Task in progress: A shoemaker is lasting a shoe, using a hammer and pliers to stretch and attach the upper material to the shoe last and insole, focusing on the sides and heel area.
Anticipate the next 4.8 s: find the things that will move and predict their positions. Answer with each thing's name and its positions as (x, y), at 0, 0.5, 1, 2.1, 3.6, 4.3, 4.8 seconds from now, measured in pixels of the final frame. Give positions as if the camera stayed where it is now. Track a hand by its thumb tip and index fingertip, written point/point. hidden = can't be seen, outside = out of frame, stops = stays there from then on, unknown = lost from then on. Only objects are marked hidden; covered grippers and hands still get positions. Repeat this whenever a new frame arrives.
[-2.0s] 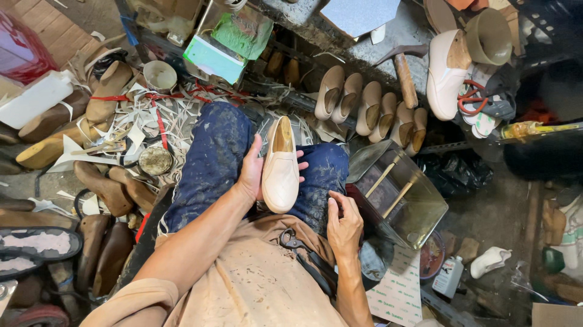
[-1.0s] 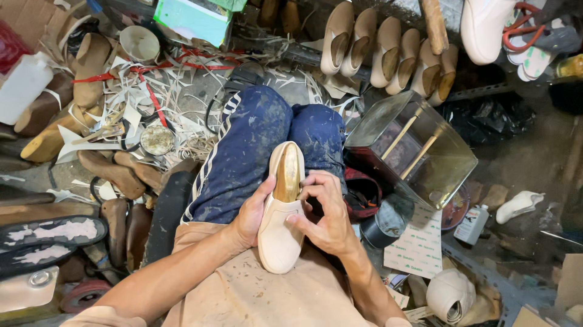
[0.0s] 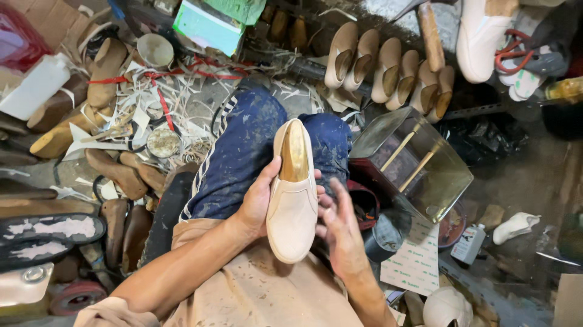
cream shoe on wooden last: (292, 192) (285, 189) (275, 166) (323, 164) (326, 166) (326, 173) (311, 167)
dark metal lasting pliers: hidden hidden (319, 245) (361, 188) (362, 177) (360, 194) (421, 176)
left hand: (278, 163)/(320, 180) (270, 166)/(306, 172) (252, 136)/(303, 145) (321, 189)/(326, 144) (319, 191)/(331, 144) (322, 194)/(333, 150) (319, 187)/(314, 138)
right hand: (328, 217)/(332, 186) (300, 226)/(308, 187) (321, 249)/(332, 247) (376, 214)/(372, 184) (364, 200)/(352, 208) (361, 212)/(345, 215) (418, 193)/(416, 199)

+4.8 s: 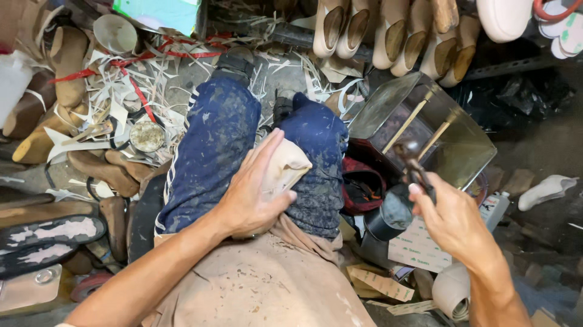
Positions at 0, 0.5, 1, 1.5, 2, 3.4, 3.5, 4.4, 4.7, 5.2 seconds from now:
cream shoe on wooden last: (281, 174) (278, 201) (283, 197) (278, 199) (299, 205) (284, 175) (285, 176) (288, 179) (286, 176) (279, 184)
dark metal lasting pliers: (417, 175) (330, 213) (337, 207) (329, 210) (351, 227) (316, 220) (314, 219) (316, 211) (317, 210) (308, 219)
left hand: (290, 199)/(282, 138) (306, 149)/(302, 165) (307, 148)/(304, 166) (296, 146)/(302, 168) (307, 161)/(299, 180) (285, 185)/(294, 160) (281, 182)/(294, 160) (283, 177)/(299, 160) (283, 181)/(298, 163) (290, 187)/(298, 168)
right hand: (415, 193)/(414, 198) (331, 232)/(313, 229) (341, 227)/(337, 238) (329, 224)/(326, 220) (349, 249)/(364, 262) (314, 240)/(319, 241) (313, 234)/(307, 237) (316, 222)/(297, 208) (320, 228)/(316, 210) (300, 229)/(295, 241)

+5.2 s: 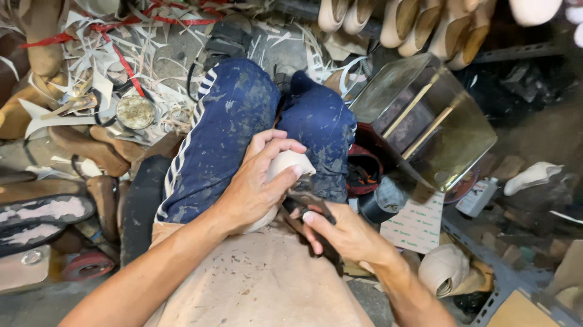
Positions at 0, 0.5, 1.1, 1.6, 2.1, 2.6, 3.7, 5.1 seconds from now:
cream shoe on wooden last: (284, 173) (289, 163) (281, 160) (270, 176) (263, 182) (273, 166) (300, 159) (300, 161)
dark metal lasting pliers: (312, 208) (300, 219) (300, 219) (300, 219) (300, 219) (300, 219) (329, 248) (336, 183)
wooden-handled hammer: hidden outside (370, 133) (374, 184) (306, 217) (457, 84) outside outside
left hand: (296, 176)/(304, 156) (296, 172)/(292, 138) (295, 172)/(273, 120) (283, 161)/(287, 130) (281, 179)/(285, 129) (283, 169)/(272, 126) (296, 186)/(311, 134) (306, 173)/(313, 139)
right hand: (305, 219)/(299, 230) outside (345, 153)/(351, 173) (368, 185)/(341, 208) (293, 195)/(299, 193) (437, 73)/(464, 42) (336, 290)/(309, 239) (348, 212)/(346, 193)

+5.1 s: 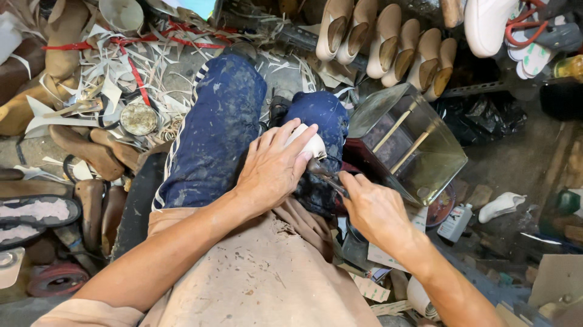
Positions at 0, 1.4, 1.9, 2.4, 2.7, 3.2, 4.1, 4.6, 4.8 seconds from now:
cream shoe on wooden last: (303, 150) (304, 152) (303, 153) (303, 146) (300, 142) (296, 144) (278, 161) (261, 129) (258, 151)
dark metal lasting pliers: (332, 181) (330, 184) (326, 187) (309, 213) stops
wooden-handled hammer: (452, 11) hidden hidden outside outside (372, 128) (358, 161) (394, 164) (385, 175)
left hand: (309, 161)/(316, 132) (313, 162)/(317, 136) (316, 163)/(315, 138) (320, 162)/(313, 133) (317, 156)/(297, 113) (313, 159)/(283, 101) (304, 142)/(302, 109) (319, 157)/(293, 112) (295, 176)/(286, 127)
right hand: (344, 203)/(342, 187) (338, 201)/(336, 192) (322, 204)/(326, 222) (427, 0)/outside (449, 6)/outside (351, 147)/(351, 157) (339, 168)/(340, 155) (385, 168)/(384, 177) (375, 180)/(373, 165)

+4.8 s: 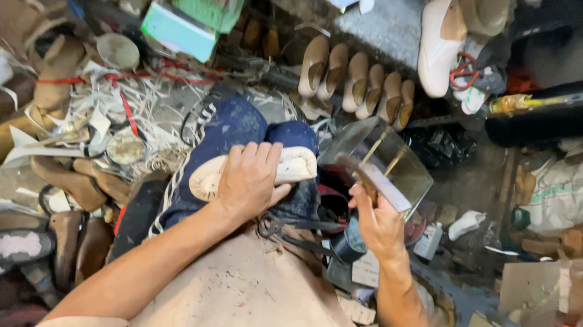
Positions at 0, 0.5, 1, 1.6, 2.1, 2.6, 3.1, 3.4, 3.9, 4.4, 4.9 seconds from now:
cream shoe on wooden last: (254, 172) (256, 168) (259, 171) (256, 170) (257, 163) (265, 167) (267, 169) (267, 171) (279, 170) (302, 186) (288, 201)
wooden-handled hammer: (371, 186) (373, 192) (340, 180) (381, 197) (350, 195) (374, 201) (373, 192) (385, 188) (402, 172) (382, 174) (394, 219)
left hand: (288, 194)/(279, 150) (287, 182)/(286, 126) (289, 187)/(288, 131) (290, 185)/(285, 128) (290, 179)/(289, 120) (281, 167)/(288, 139) (286, 173)/(294, 143) (287, 178)/(293, 145) (325, 185)/(314, 128) (298, 211)/(321, 164) (281, 220)/(298, 179)
right hand: (360, 193)/(357, 181) (350, 189)/(339, 213) (321, 178)/(324, 169) (369, 190)/(359, 188) (334, 195)/(323, 211) (354, 202)/(345, 201) (354, 196)/(352, 201) (369, 186)/(354, 216) (385, 177)/(374, 191) (365, 184)/(359, 191) (364, 229)/(357, 211)

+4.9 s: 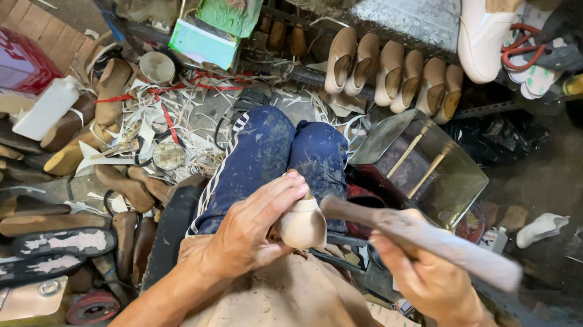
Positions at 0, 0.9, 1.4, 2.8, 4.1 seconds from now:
cream shoe on wooden last: (297, 216) (253, 165) (255, 167) (242, 177) (259, 186)
dark metal lasting pliers: (339, 251) (339, 251) (339, 251) (310, 241) (288, 216)
wooden-handled hammer: (410, 241) (425, 78) (433, 31) (427, 55) (427, 55)
left hand: (292, 235)/(304, 194) (247, 169)/(238, 131) (224, 148)/(216, 123) (217, 167)/(217, 156) (249, 206)/(259, 164)
right hand: (379, 249)/(372, 227) (409, 90)/(416, 99) (400, 53)/(413, 24) (318, 235)/(322, 231) (292, 242)/(279, 232)

